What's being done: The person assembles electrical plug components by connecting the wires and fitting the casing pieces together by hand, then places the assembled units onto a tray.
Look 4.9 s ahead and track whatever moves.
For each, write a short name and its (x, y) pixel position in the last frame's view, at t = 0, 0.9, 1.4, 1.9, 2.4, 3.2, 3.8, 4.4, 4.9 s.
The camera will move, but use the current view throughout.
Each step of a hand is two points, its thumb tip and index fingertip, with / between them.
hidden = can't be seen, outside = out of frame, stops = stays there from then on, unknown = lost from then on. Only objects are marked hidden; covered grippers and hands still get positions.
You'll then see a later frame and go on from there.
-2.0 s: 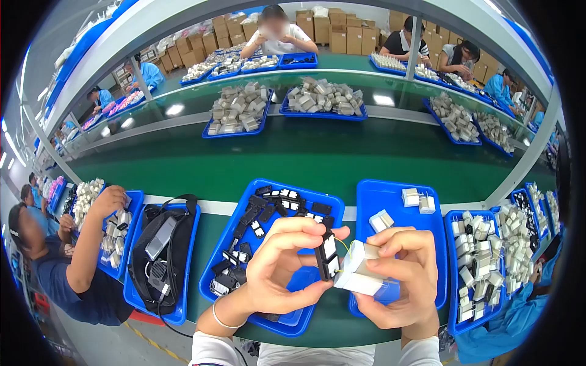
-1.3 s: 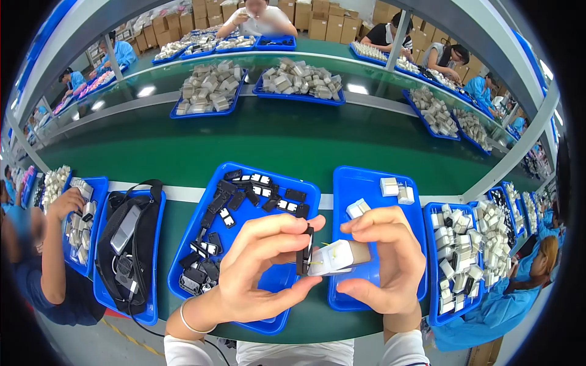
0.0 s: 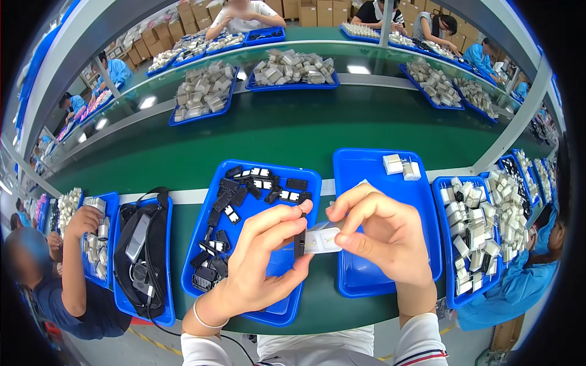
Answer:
black plug cover with white inserts: (299, 240) (305, 246) (270, 234) (279, 256) (284, 257) stops
white plug body with yellow wires: (325, 239) (329, 235) (317, 239) (330, 263) (337, 276) (334, 278) (332, 274) (333, 275) (330, 266)
left hand: (307, 251)/(304, 218) (308, 252)/(308, 227) (296, 265)/(258, 203) (293, 286)/(264, 230) (293, 289)/(269, 244) (294, 286)/(269, 243) (295, 285)/(270, 246) unknown
right hand: (337, 243)/(342, 234) (343, 234)/(347, 234) (327, 259)/(334, 217) (329, 286)/(342, 251) (343, 291)/(344, 272) (346, 288)/(342, 280) (341, 287)/(339, 273) (343, 287)/(340, 276) (336, 281)/(343, 257)

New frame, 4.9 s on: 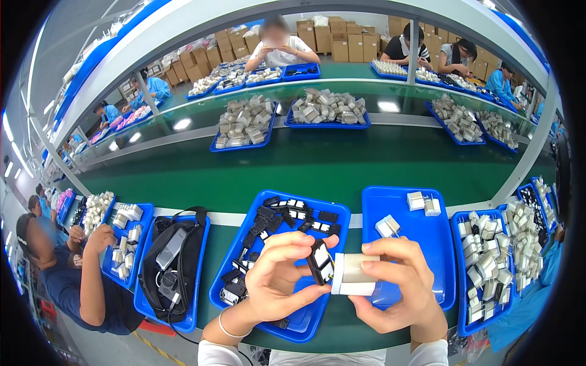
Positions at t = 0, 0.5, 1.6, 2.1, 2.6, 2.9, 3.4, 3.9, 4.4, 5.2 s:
black plug cover with white inserts: (320, 263) (316, 252) (347, 277) (346, 278) (346, 278) (347, 274) (350, 273) (331, 260) (343, 270) (346, 275)
white plug body with yellow wires: (355, 274) (351, 261) (379, 277) (376, 280) (376, 279) (374, 278) (371, 272) (375, 262) (378, 269) (376, 278)
left hand: (325, 289)/(314, 248) (325, 285)/(308, 234) (351, 296)/(346, 268) (351, 298)/(346, 273) (349, 292)/(350, 276) (350, 289)/(351, 273) (351, 288)/(353, 266) (338, 283)/(324, 242) (349, 292)/(337, 256) (345, 307)/(342, 267)
right hand: (358, 290)/(366, 264) (348, 284)/(368, 247) (371, 270)/(378, 263) (369, 271)/(373, 265) (367, 271)/(374, 265) (366, 270)/(373, 266) (370, 268)/(371, 263) (369, 265)/(365, 252) (363, 261)/(363, 255) (366, 271)/(374, 266)

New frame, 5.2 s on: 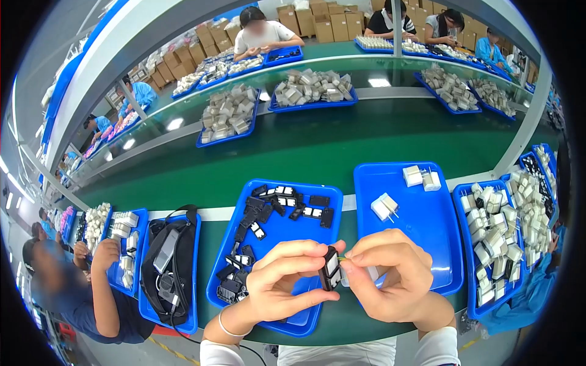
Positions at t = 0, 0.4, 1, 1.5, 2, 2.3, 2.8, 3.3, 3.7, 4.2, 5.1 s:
black plug cover with white inserts: (331, 269) (332, 269) (333, 268) (334, 269) (335, 266) (338, 262) (339, 264) (331, 256) (328, 259) (305, 253) (257, 254)
white plug body with yellow wires: (363, 274) (374, 272) (372, 275) (374, 274) (369, 272) (366, 264) (368, 260) (354, 256) (354, 266) (349, 269) (334, 276)
left hand: (334, 304)/(322, 262) (334, 300)/(324, 263) (339, 296)/(328, 262) (339, 297)/(328, 264) (338, 292)/(335, 259) (343, 288)/(337, 255) (344, 285)/(339, 252) (338, 277)/(331, 239) (334, 284)/(326, 238) (313, 280)/(295, 234) (296, 271)/(292, 265)
right hand: (352, 264)/(358, 260) (351, 264)/(358, 261) (351, 262)/(358, 260) (352, 265)/(358, 261) (352, 261)/(353, 259) (350, 253)/(350, 252) (350, 252)/(352, 247) (356, 275)/(353, 244) (363, 278)/(352, 262) (356, 272)/(342, 251) (347, 290)/(324, 256)

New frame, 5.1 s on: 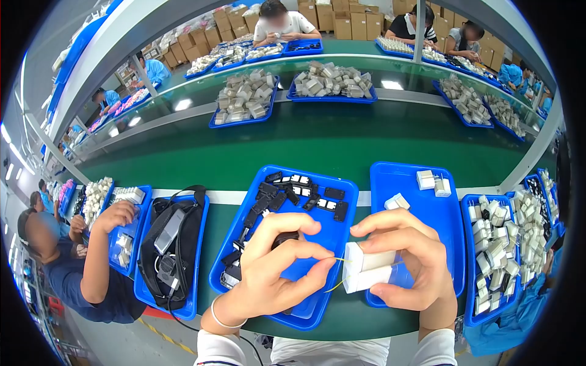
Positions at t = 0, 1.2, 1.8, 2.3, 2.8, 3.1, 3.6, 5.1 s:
black plug cover with white inserts: (286, 241) (303, 236) (300, 266) (299, 269) (299, 267) (301, 268) hidden (331, 271)
white plug body with yellow wires: (369, 267) (403, 241) (393, 283) (386, 285) stops
left hand: (324, 261)/(323, 254) (316, 260)/(314, 193) (328, 303)/(291, 230) stops
right hand: (376, 282)/(365, 245) (389, 274)/(415, 205) (366, 301)/(432, 286) (363, 297)/(421, 289) (363, 296)/(421, 295) (365, 296)/(422, 291) (365, 296)/(420, 297) (370, 304)/(385, 304)

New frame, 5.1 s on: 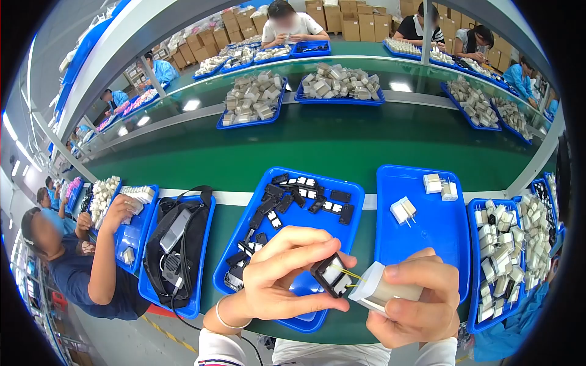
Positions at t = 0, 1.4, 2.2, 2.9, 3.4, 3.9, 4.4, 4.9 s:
black plug cover with white inserts: (331, 275) (337, 264) (348, 259) (346, 268) (347, 285) (348, 285) (350, 283) (350, 266)
white plug body with yellow wires: (385, 291) (366, 262) (379, 250) (352, 239) (349, 258) (351, 258) (351, 257) (351, 238)
left hand: (343, 312)/(340, 240) (342, 298)/(341, 232) (343, 283)/(349, 226) (336, 268)/(322, 248) (340, 280)/(337, 237) (340, 275)/(336, 240) (336, 267)/(352, 256) (337, 256)/(342, 228)
right hand: (370, 309)/(383, 311) (364, 288)/(367, 239) (376, 282)/(387, 196) (359, 271)/(370, 243) (360, 281)/(379, 243) (352, 286)/(382, 243) (360, 282)/(388, 228) (350, 267)/(371, 213)

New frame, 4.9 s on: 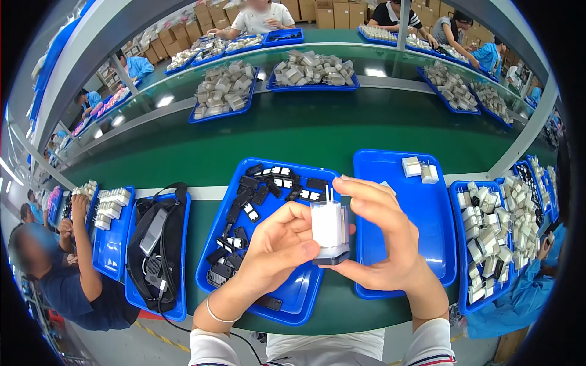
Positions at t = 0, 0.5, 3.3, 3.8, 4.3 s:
black plug cover with white inserts: (331, 259) (337, 275) hidden hidden hidden
white plug body with yellow wires: (330, 230) (329, 252) hidden hidden hidden
white plug body with yellow wires: (387, 188) (387, 188) (387, 188) (381, 194) (355, 291)
left hand: (316, 249)/(320, 219) (307, 271)/(321, 220) unknown
right hand: (331, 260)/(349, 203) (337, 269)/(350, 237) unknown

